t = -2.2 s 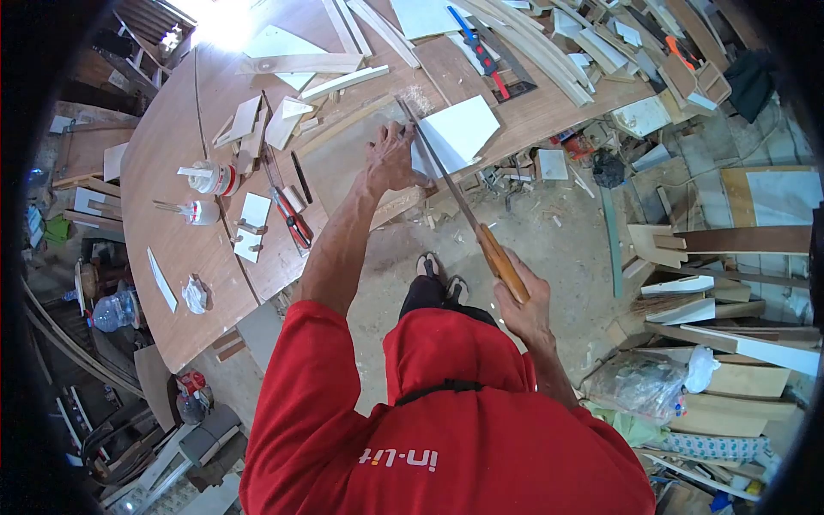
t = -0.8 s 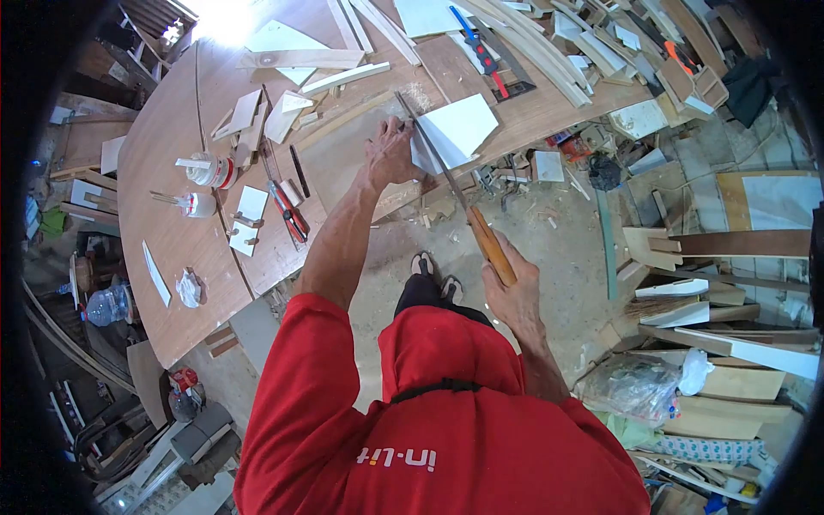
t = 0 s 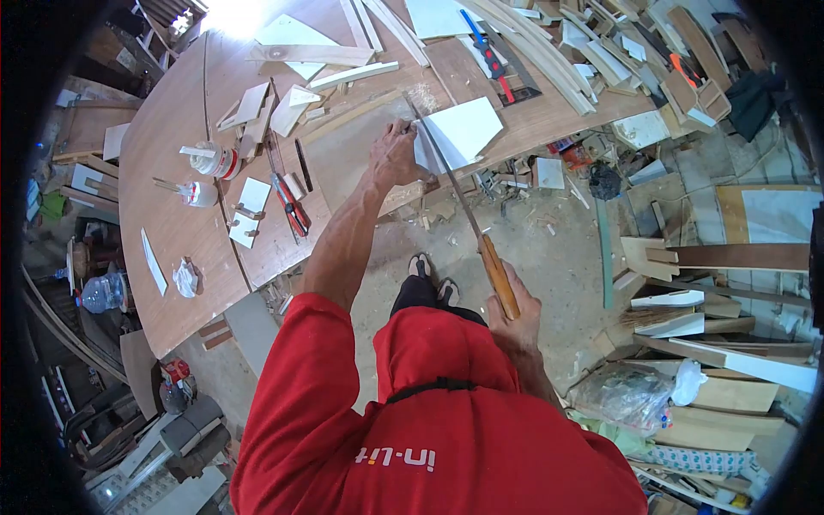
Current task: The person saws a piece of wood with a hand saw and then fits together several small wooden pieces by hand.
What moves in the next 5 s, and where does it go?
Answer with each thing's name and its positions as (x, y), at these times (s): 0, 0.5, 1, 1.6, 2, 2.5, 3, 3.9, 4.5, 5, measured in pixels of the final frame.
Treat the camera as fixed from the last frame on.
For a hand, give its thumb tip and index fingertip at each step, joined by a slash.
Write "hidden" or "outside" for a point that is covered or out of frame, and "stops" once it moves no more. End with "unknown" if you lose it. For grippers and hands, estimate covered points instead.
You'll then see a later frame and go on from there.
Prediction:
hand saw with wooden handle: (475, 227) (470, 216) (474, 228) (470, 208) (476, 204) (471, 204) (477, 221) (476, 218) (470, 214) (474, 219)
right hand: (492, 296)/(502, 257) (489, 282)/(493, 244) (494, 296)/(499, 258) (489, 271)/(496, 232) (500, 270)/(507, 229) (493, 271)/(495, 237) (497, 290)/(504, 250) (494, 290)/(504, 250) (492, 280)/(500, 242) (499, 287)/(504, 248)

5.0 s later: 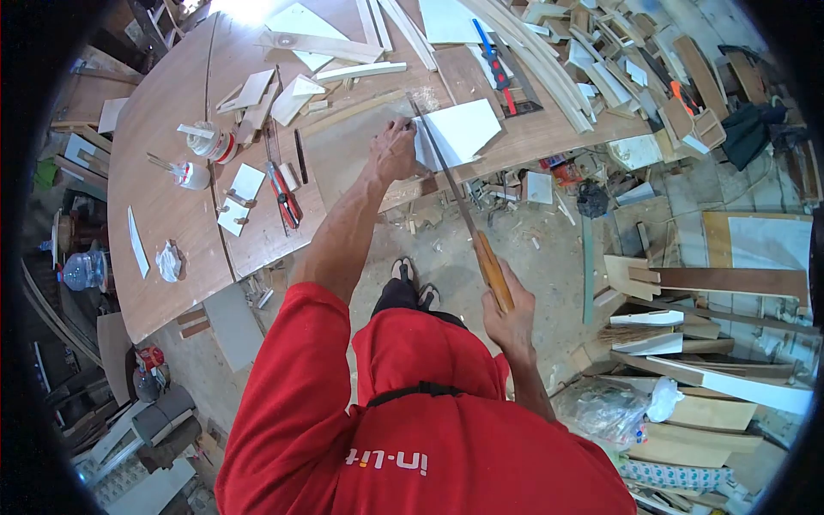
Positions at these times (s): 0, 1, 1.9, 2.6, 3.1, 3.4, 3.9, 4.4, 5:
right hand: (490, 293)/(498, 255) (486, 277)/(492, 241) (499, 293)/(499, 257) (497, 298)/(502, 265) (498, 289)/(497, 257) (499, 294)/(497, 262) (502, 302)/(503, 270) (503, 306)/(505, 275) (499, 298)/(500, 268)

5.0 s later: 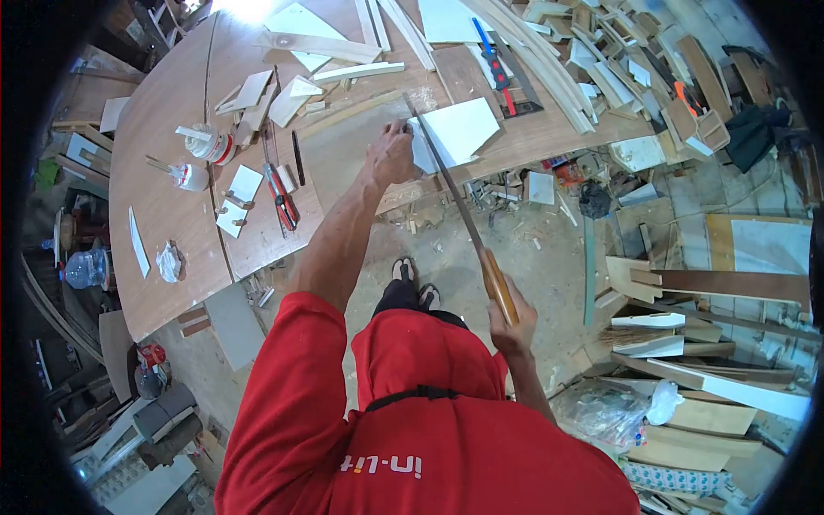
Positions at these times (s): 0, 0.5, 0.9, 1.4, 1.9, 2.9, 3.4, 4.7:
left hand: (417, 172)/(408, 137) (416, 169)/(407, 135) (416, 169)/(409, 136) (417, 176)/(407, 130) (416, 171)/(407, 132) (414, 173)/(406, 132) (416, 174)/(403, 129) (410, 150)/(403, 113)
right hand: (495, 303)/(497, 272) (496, 314)/(499, 281) (490, 297)/(493, 265) (495, 315)/(501, 280) (499, 321)/(508, 285) (484, 311)/(493, 275) (496, 318)/(504, 281) (490, 317)/(496, 283)

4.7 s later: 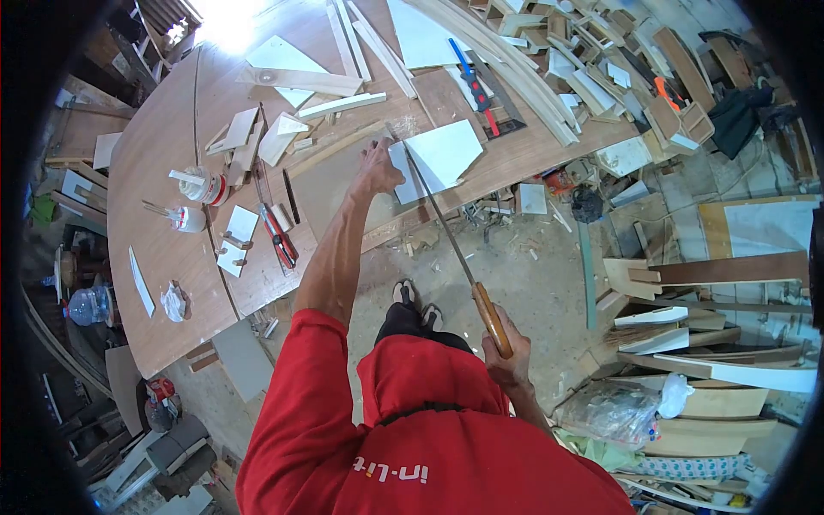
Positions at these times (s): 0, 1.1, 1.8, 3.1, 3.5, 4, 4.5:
hand saw with wooden handle: (463, 264) (452, 241) (451, 238) (454, 244) (456, 252) (460, 252) (464, 268)
left hand: (398, 180)/(389, 144) (407, 200)/(395, 151) stops
right hand: (489, 338)/(492, 305) (478, 311)/(482, 273) (479, 309)/(480, 273) (480, 311)/(484, 278) (485, 322)/(485, 292) (487, 321)/(490, 285) (488, 340)/(492, 306)

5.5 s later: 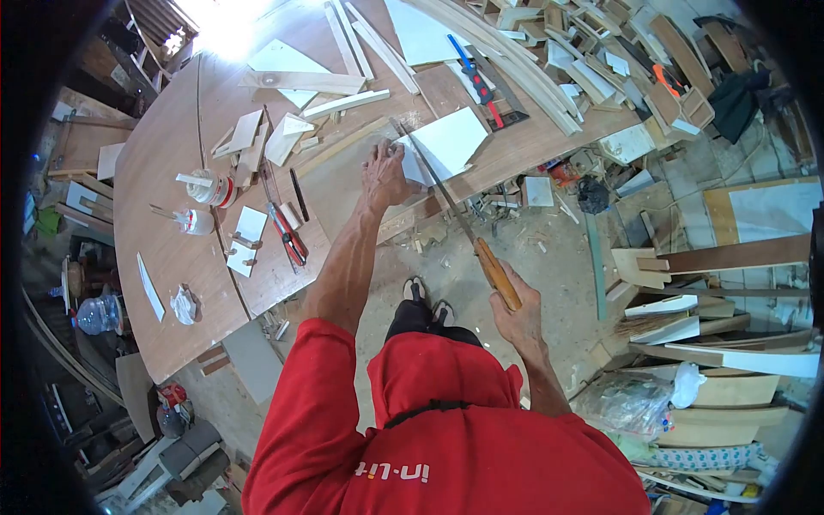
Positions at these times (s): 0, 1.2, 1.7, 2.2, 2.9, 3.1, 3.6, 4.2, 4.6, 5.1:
hand saw with wooden handle: (470, 233) (469, 232) (484, 250) (476, 246) (488, 259) (480, 248) (491, 259) (483, 246) (482, 244) (491, 256)
right hand: (497, 295)/(497, 261) (502, 296)/(497, 268) (517, 318)/(517, 286) (508, 312)/(504, 281) (520, 333)/(520, 295) (514, 321)/(510, 287) (522, 337)/(521, 301) (516, 314)/(516, 278) (515, 315)/(517, 279) (526, 326)/(523, 292)

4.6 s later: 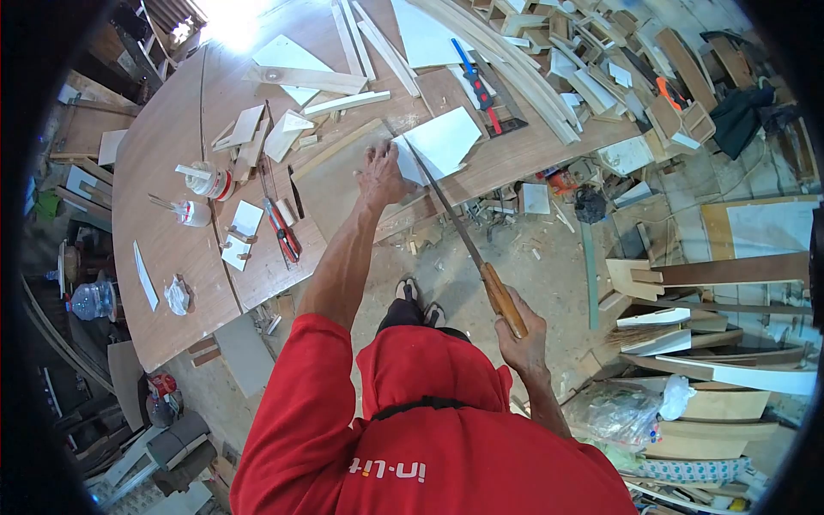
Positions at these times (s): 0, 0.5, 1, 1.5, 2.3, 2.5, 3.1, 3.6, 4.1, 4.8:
hand saw with wooden handle: (472, 250) (481, 262) (473, 243) (489, 264) (483, 272) (476, 256) (479, 253) (489, 271) (496, 264) (484, 274)
right hand: (503, 321)/(506, 286) (513, 333)/(512, 299) (507, 312)/(502, 283) (522, 336)/(522, 305) (520, 341)/(517, 308) (514, 328)/(509, 296) (515, 322)/(510, 290) (520, 339)/(520, 308) (531, 332)/(533, 299) (510, 341)/(513, 311)

